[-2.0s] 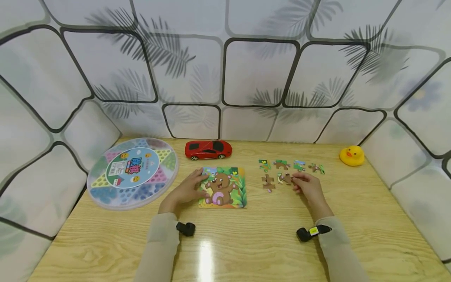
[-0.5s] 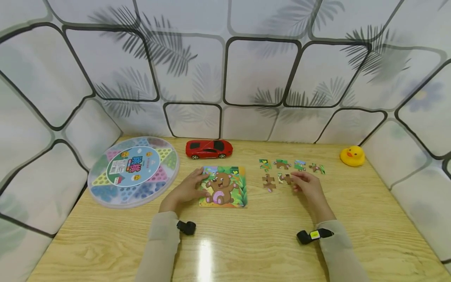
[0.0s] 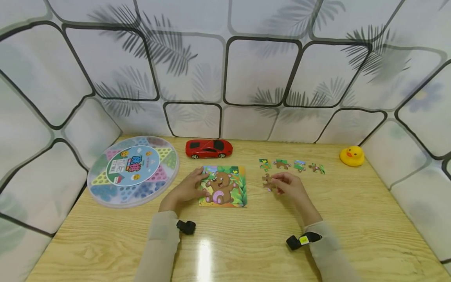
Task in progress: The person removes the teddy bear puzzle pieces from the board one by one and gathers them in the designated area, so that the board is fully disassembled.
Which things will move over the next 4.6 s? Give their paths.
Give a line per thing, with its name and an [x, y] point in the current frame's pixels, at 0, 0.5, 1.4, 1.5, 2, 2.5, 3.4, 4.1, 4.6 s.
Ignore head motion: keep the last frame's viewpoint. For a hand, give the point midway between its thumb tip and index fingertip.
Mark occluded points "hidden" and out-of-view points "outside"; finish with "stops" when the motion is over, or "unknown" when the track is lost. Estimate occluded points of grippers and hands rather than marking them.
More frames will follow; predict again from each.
right hand: [272, 178] [255, 185] [238, 193] stops

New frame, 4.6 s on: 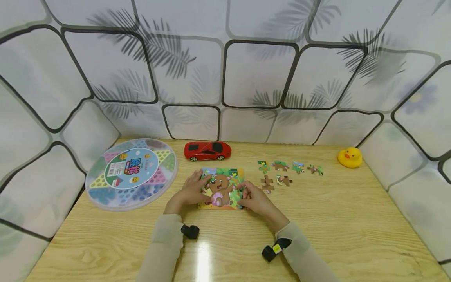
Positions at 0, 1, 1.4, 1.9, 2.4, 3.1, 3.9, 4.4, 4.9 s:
green leaf puzzle piece: [235, 197] [235, 196] [236, 194] [238, 193] [245, 191] [275, 186] [302, 184] stops
right hand: [237, 195] [238, 195] [238, 191] [239, 187] [247, 185] [275, 179] [305, 178] stops

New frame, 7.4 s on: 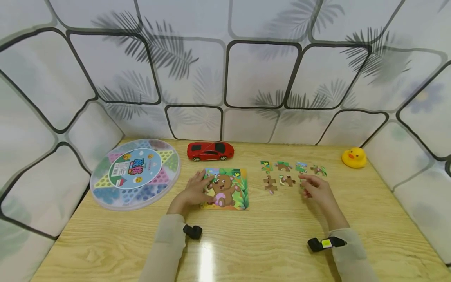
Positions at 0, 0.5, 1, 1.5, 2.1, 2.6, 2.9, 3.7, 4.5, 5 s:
right hand: [301, 178] [287, 180] [267, 183] [245, 189] [233, 195] [228, 197] [229, 199] [228, 198] [230, 196] [231, 195]

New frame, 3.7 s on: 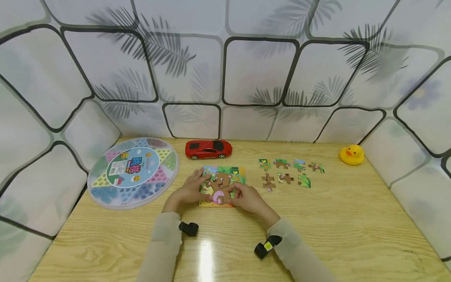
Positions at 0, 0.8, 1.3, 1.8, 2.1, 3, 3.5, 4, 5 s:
brown and pink bear belly puzzle piece: [223, 197] [223, 196] [223, 195] [223, 195] [224, 195] [226, 195] [249, 192] [282, 185] [320, 180]
right hand: [227, 196] [228, 194] [230, 193] [230, 192] [230, 192] [235, 189] [257, 186] [289, 180] [328, 176]

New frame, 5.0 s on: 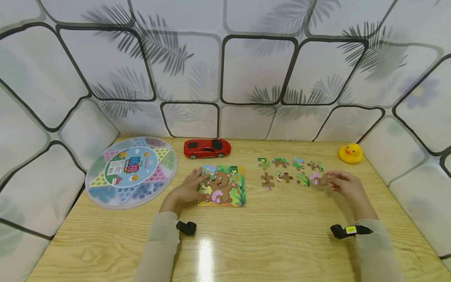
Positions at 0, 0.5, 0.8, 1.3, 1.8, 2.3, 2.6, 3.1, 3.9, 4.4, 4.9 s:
right hand: [327, 175] [330, 177] [330, 178] [331, 178] [330, 178] [315, 176] [297, 175] [258, 180] [220, 185] [216, 192] [214, 194]

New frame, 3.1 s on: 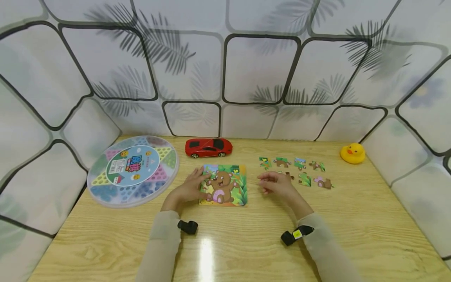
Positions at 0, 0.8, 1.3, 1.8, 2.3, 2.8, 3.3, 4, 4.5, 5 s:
yellow-green bear foot puzzle piece: [209, 193] [209, 193] [209, 193] [209, 193] [210, 193] [210, 191] [210, 191] [213, 190] [216, 190] [231, 186]
right hand: [259, 180] [222, 184] [217, 191] [216, 194] [216, 191] [216, 190] [217, 189] [220, 188] [223, 186] [237, 183]

